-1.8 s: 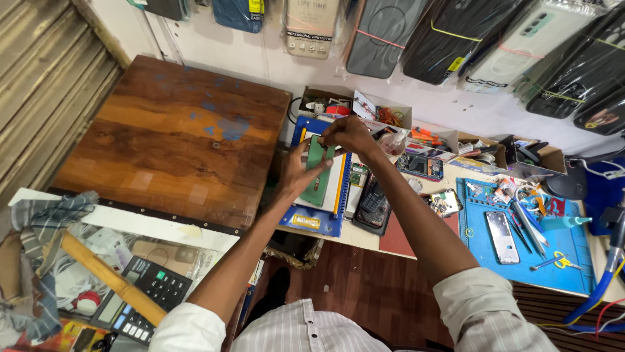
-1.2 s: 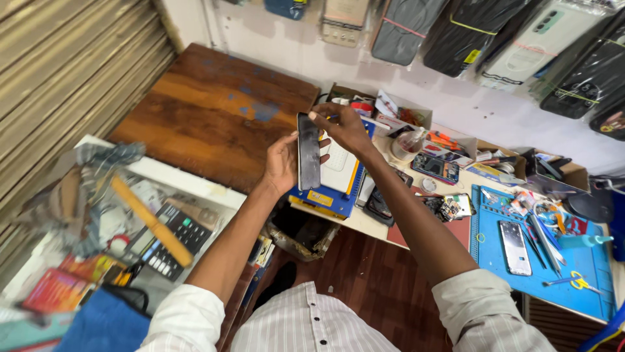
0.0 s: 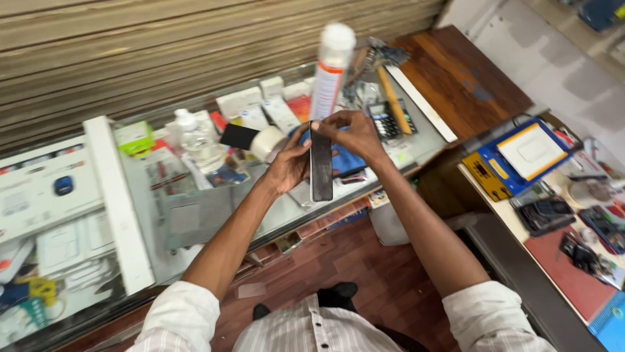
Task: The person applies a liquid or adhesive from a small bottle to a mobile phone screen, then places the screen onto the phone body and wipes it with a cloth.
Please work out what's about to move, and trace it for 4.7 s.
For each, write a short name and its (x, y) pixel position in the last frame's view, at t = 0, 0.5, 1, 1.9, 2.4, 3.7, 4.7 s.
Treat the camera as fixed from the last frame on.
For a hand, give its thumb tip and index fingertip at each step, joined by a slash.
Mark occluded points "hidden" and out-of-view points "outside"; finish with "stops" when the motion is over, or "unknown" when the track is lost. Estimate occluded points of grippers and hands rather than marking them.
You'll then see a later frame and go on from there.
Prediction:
green-backed smartphone: (321, 161) (223, 201) (193, 216) (198, 211) (195, 210) (168, 206) (175, 197)
left hand: (309, 141)/(317, 121) (203, 184)/(206, 157) (179, 204)/(172, 175) (199, 203)/(188, 178) (184, 196)/(185, 181) (140, 186)/(153, 175) (117, 197)/(137, 173)
right hand: (315, 126)/(326, 124) (201, 167)/(221, 155) (177, 184)/(173, 174) (196, 185)/(189, 173) (193, 187)/(185, 177) (167, 182)/(175, 162) (166, 197)/(182, 162)

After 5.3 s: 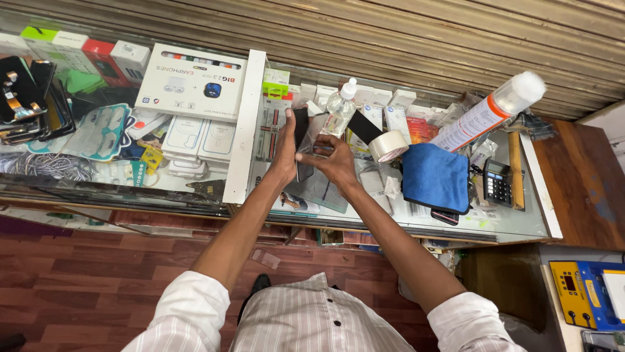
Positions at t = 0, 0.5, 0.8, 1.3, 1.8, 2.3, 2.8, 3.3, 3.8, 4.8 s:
green-backed smartphone: (302, 144) (295, 146) (294, 146) (292, 148) (293, 145) (297, 145) (298, 143) (283, 136) (281, 147) (282, 145)
clear screen protector sheet: (312, 140) (305, 154) (305, 152) (300, 151) (285, 162) (290, 159) (312, 183) (339, 153) stops
left hand: (286, 113)/(307, 111) (276, 111)/(303, 114) (270, 113)/(298, 114) (265, 115)/(296, 115) (263, 115)/(294, 113) (262, 120)/(294, 118) (262, 122)/(294, 118) (253, 110)/(274, 107) (274, 127)/(265, 110) (267, 151)/(267, 138)
right hand: (300, 159)/(316, 140) (312, 157)/(310, 146) (312, 150)/(315, 147) (312, 153)/(315, 152) (310, 166)/(310, 161) (313, 163)/(304, 151) (324, 172)/(320, 165) (353, 183)/(349, 155) (321, 163)/(321, 163) (317, 159)/(323, 165)

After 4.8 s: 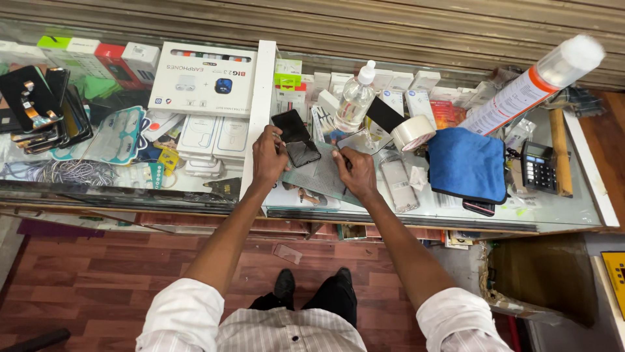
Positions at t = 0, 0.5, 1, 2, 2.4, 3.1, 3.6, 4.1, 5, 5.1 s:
green-backed smartphone: (296, 138) (296, 138) (303, 151) (321, 162) (319, 165) stops
left hand: (281, 146)/(280, 133) (289, 151)/(287, 141) (274, 154)/(307, 132) (306, 178)/(306, 149) (317, 191)/(311, 152) (319, 189)/(313, 158) (318, 188)/(311, 161) (311, 190)/(309, 162) (319, 191)/(311, 158) (319, 192)/(314, 157)
right hand: (334, 152)/(340, 158) (333, 163)/(335, 162) (339, 155)/(335, 152) (349, 169)/(344, 164) (341, 183)/(344, 174) (325, 185)/(338, 163) (326, 185)/(332, 182) (354, 156)/(356, 151) (328, 185)/(325, 174) (328, 180)/(327, 172)

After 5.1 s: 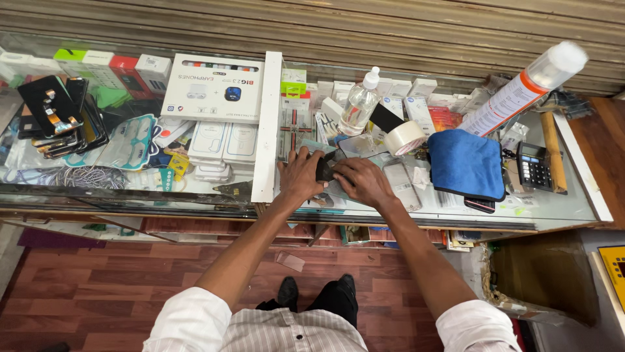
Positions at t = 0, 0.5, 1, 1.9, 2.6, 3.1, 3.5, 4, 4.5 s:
left hand: (327, 190)/(322, 156) (326, 189)/(321, 158) (327, 189)/(315, 154) (324, 191)/(318, 160) (339, 182)/(328, 157) stops
right hand: (337, 177)/(336, 169) (377, 148)/(370, 147) (384, 163)/(378, 148) (375, 172)/(364, 160) (344, 153)/(339, 148) (337, 151)/(340, 146) (336, 147)/(339, 144) (339, 149)/(340, 148) (338, 147)/(338, 143)

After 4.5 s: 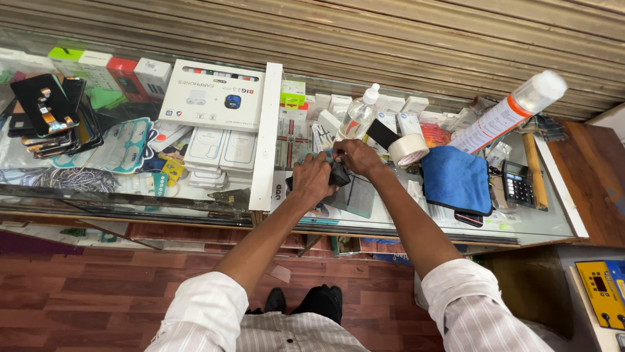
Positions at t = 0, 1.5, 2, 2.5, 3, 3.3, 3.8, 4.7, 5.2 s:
left hand: (335, 192)/(322, 177) (336, 191)/(316, 160) (337, 193)/(325, 165) (341, 193)/(328, 172) (346, 184)/(331, 165) stops
right hand: (337, 158)/(338, 155) (336, 168)/(329, 166) (348, 165)/(339, 163) (357, 186)/(349, 176) (357, 181)/(353, 173) (358, 182)/(359, 179) (359, 179)/(357, 178) (358, 180)/(360, 176) (359, 178)/(361, 174)

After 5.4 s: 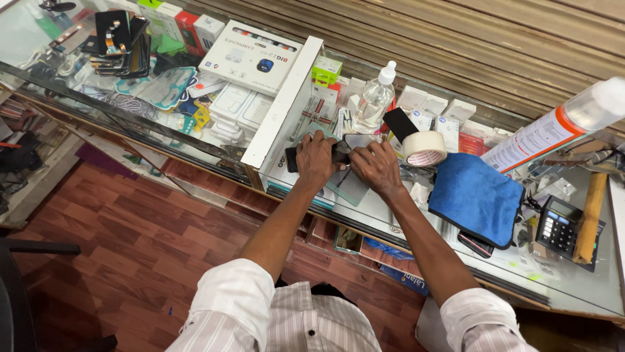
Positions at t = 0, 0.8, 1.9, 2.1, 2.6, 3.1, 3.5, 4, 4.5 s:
green-backed smartphone: (318, 155) (318, 157) (318, 157) (317, 156) (314, 162) (318, 162) (317, 161) (318, 162) (329, 165)
clear screen protector sheet: (361, 141) (361, 141) (361, 141) (361, 141) (361, 141) (365, 156) (364, 155) (353, 148) (365, 151)
left hand: (344, 169)/(334, 145) (342, 171)/(332, 143) (335, 174)/(333, 147) (336, 171)/(333, 144) (333, 172)/(333, 144) (334, 175)/(333, 148) (335, 175)/(332, 136) (335, 176)/(330, 147) (320, 177)/(326, 133)
right hand: (352, 159)/(353, 155) (373, 145)/(371, 136) (337, 159)/(352, 152) (342, 163)/(360, 154) (352, 162)/(361, 166) (376, 153)/(377, 153) (381, 163)/(380, 157) (363, 150)/(365, 149) (375, 175)/(373, 164)

